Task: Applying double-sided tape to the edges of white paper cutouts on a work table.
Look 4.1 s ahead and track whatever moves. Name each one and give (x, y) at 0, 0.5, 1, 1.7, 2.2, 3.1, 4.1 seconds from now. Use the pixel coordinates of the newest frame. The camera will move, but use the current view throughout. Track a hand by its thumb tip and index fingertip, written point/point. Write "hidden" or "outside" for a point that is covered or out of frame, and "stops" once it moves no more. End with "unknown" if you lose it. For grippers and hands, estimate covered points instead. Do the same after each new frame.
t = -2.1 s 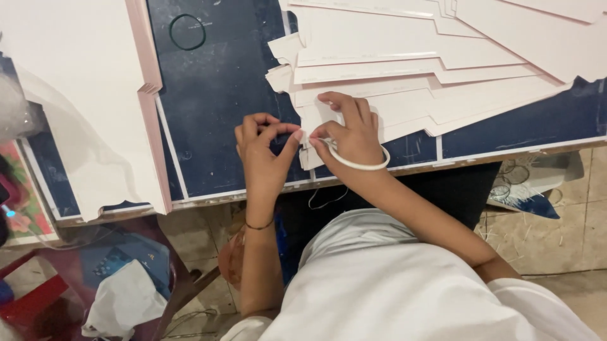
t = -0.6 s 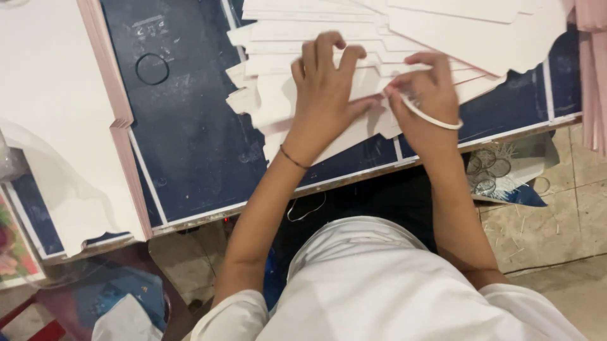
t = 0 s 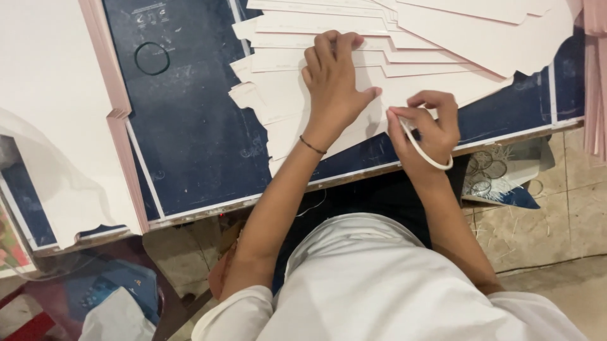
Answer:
thin white double-sided tape roll: (424, 147) (338, 169) (346, 160) (436, 122) (452, 120) (434, 113) (428, 143)
white paper cutout: (375, 109) (375, 109) (375, 109) (375, 109) (374, 93) (368, 80) (364, 92)
left hand: (382, 91)/(358, 46) (275, 145)/(272, 143) (279, 155)/(273, 146) (378, 138)/(361, 84) (377, 116)/(357, 96) (372, 86)/(359, 50) (382, 98)/(358, 56)
right hand: (393, 105)/(394, 106) (293, 157)/(296, 153) (300, 143)/(303, 142) (393, 103)/(404, 110) (406, 86)/(412, 94) (394, 77)/(396, 80) (396, 101)/(397, 105)

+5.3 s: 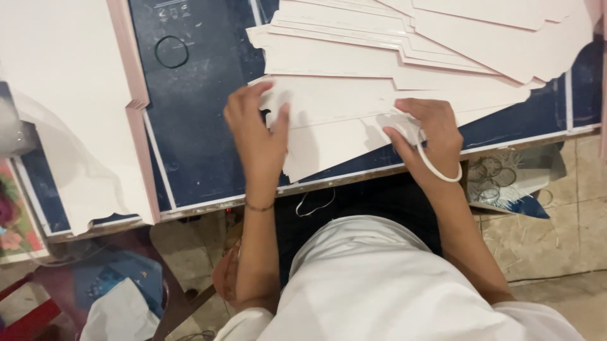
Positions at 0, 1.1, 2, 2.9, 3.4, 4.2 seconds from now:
thin white double-sided tape roll: (438, 156) (361, 153) (460, 80) (366, 176) stops
left hand: (286, 107)/(272, 85) (291, 139)/(300, 147) (308, 167)/(308, 183) (313, 165)/(303, 160) (310, 162)/(303, 162) (317, 165)/(304, 160)
right hand: (386, 124)/(400, 104) (298, 137)/(304, 108) (445, 29)/(466, 13) (321, 163)/(326, 162) stops

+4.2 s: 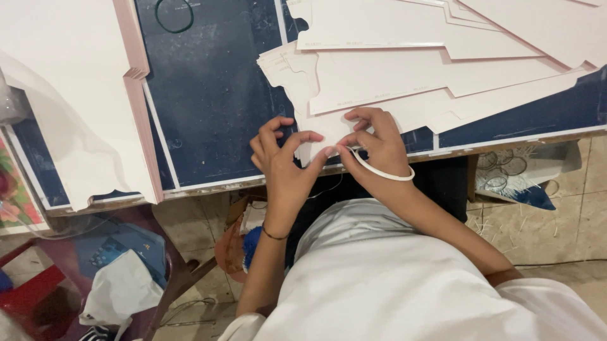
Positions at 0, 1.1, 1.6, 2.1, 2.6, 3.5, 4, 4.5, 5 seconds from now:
thin white double-sided tape roll: (383, 166) (514, 124) (533, 117) (493, 116) (437, 148) (497, 110) (498, 107) (490, 138) (415, 167)
white paper cutout: (413, 112) (442, 95) (456, 59) (427, 65) (420, 49) (420, 49) hidden hidden hidden
white paper cutout: hidden hidden hidden (424, 94) (424, 94) (424, 94) (431, 76) (420, 70) (420, 70)
left hand: (334, 149)/(320, 143) (433, 123)/(430, 78) (419, 41)/(435, 35) (425, 82)/(414, 35) (353, 81)/(349, 72) (315, 131)/(307, 122) (419, 98)/(418, 61) (427, 89)/(411, 57) (321, 125)/(315, 122)
right hand: (339, 145)/(344, 147) (458, 90)/(474, 96) (480, 68)/(488, 72) (455, 80)/(458, 78) (388, 118)/(389, 110) (434, 91)/(451, 93) (442, 87)/(456, 86) (445, 101)/(447, 101) (366, 150)/(370, 143)

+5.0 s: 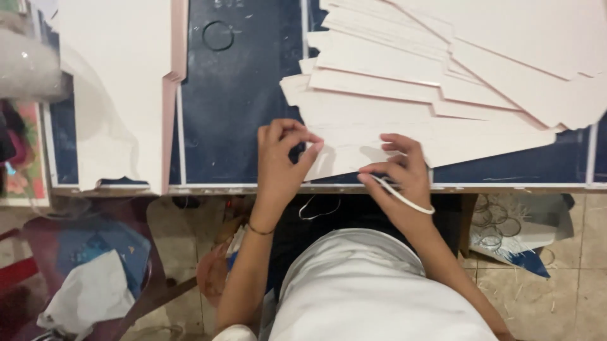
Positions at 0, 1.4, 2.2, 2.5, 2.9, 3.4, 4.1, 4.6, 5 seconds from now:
thin white double-sided tape roll: (402, 195) (460, 177) (459, 166) (450, 180) (391, 193) (351, 196) (463, 170) (500, 173) (462, 155)
white paper cutout: (413, 142) (413, 142) (404, 127) (401, 130) (401, 130) (401, 130) (401, 130) hidden hidden
white paper cutout: hidden hidden hidden (399, 151) (399, 151) (399, 151) (399, 151) (422, 121) (404, 128)
left hand: (323, 146)/(317, 143) (368, 166)/(355, 143) (399, 131)/(394, 98) (409, 132)/(394, 97) (327, 135)/(323, 131) (306, 170)/(298, 162) (326, 164)/(312, 155) (398, 95)/(409, 105) (400, 129)/(395, 98)
right hand: (359, 174)/(364, 168) (421, 152)/(430, 158) (420, 130)/(428, 127) (418, 139)/(419, 141) (349, 170)/(352, 169) (309, 174)/(312, 175) (417, 147)/(429, 161) (460, 120)/(462, 124) (427, 126)/(434, 124)

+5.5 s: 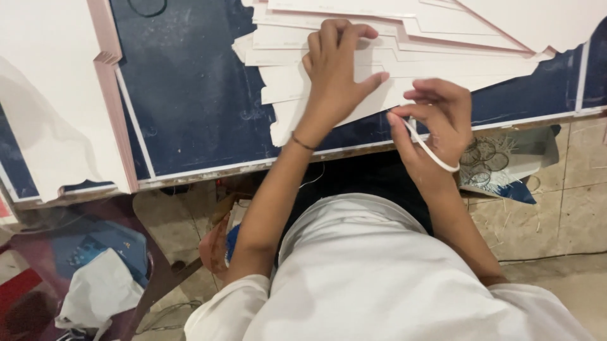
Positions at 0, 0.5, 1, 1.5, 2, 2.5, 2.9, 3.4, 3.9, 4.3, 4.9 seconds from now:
thin white double-sided tape roll: (429, 145) (326, 147) (407, 121) (442, 112) (443, 98) (441, 106) (429, 137) (328, 149) (411, 126) (447, 99) (439, 99)
white paper cutout: (381, 98) (381, 98) (381, 98) (381, 98) (383, 71) (368, 72) (368, 72) (368, 72) (368, 72) (368, 72) hidden
white paper cutout: hidden hidden hidden hidden hidden hidden (367, 99) (367, 99) (367, 99) (367, 99) (378, 67)
left hand: (388, 76)/(372, 38) (272, 133)/(269, 130) (276, 132)/(270, 128) (357, 113)/(334, 77) (393, 86)/(368, 29) (382, 80)/(371, 38) (380, 69)/(373, 35) (274, 133)/(274, 127) (278, 130)/(274, 125) (339, 116)/(327, 87) (376, 76)/(364, 31)
right hand: (394, 107)/(395, 108) (282, 138)/(288, 138) (349, 118)/(363, 113) (397, 94)/(411, 103) (405, 67)/(410, 76) (402, 74)/(405, 77) (390, 98)/(393, 96) (283, 136)/(287, 136) (351, 114)/(367, 110) (400, 93)/(433, 62) (402, 73)/(404, 78)

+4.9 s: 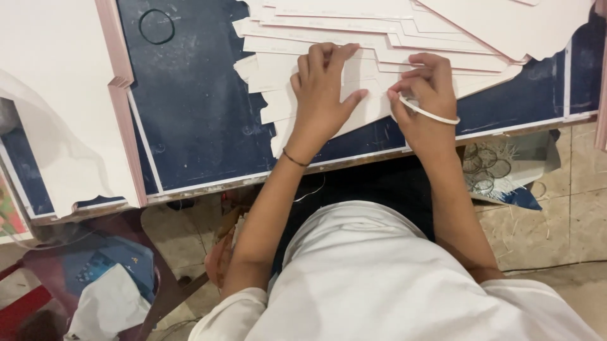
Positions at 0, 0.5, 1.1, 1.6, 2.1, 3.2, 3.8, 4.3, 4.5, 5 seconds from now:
thin white double-sided tape roll: (429, 110) (423, 141) (325, 157) (393, 138) (429, 117) (426, 136) (321, 158) (386, 149) (437, 117) (456, 125)
white paper cutout: (370, 82) (360, 90) (360, 90) (360, 90) (360, 90) hidden hidden hidden hidden hidden
white paper cutout: hidden (363, 112) (363, 112) (363, 112) (363, 112) (374, 81) (353, 89) (353, 89) (353, 89) hidden
white paper cutout: hidden hidden hidden hidden hidden (363, 112) (363, 112) (363, 112) (363, 112) (375, 98)
left hand: (370, 90)/(356, 50) (379, 93)/(358, 49) (271, 147)/(267, 144) (279, 148)/(267, 145) (330, 129)/(303, 108) (376, 87)/(360, 60) (269, 149)/(267, 142) (279, 150)/(265, 142) (277, 144)/(262, 134) (353, 119)/(349, 84)
right hand: (393, 87)/(395, 92) (391, 109)/(390, 112) (282, 152)/(290, 152) (339, 139)/(351, 132) (388, 102)/(401, 116) (392, 101)/(392, 105) (279, 154)/(285, 153) (330, 136)/(344, 131) (384, 105)/(397, 107) (406, 86)/(419, 89)

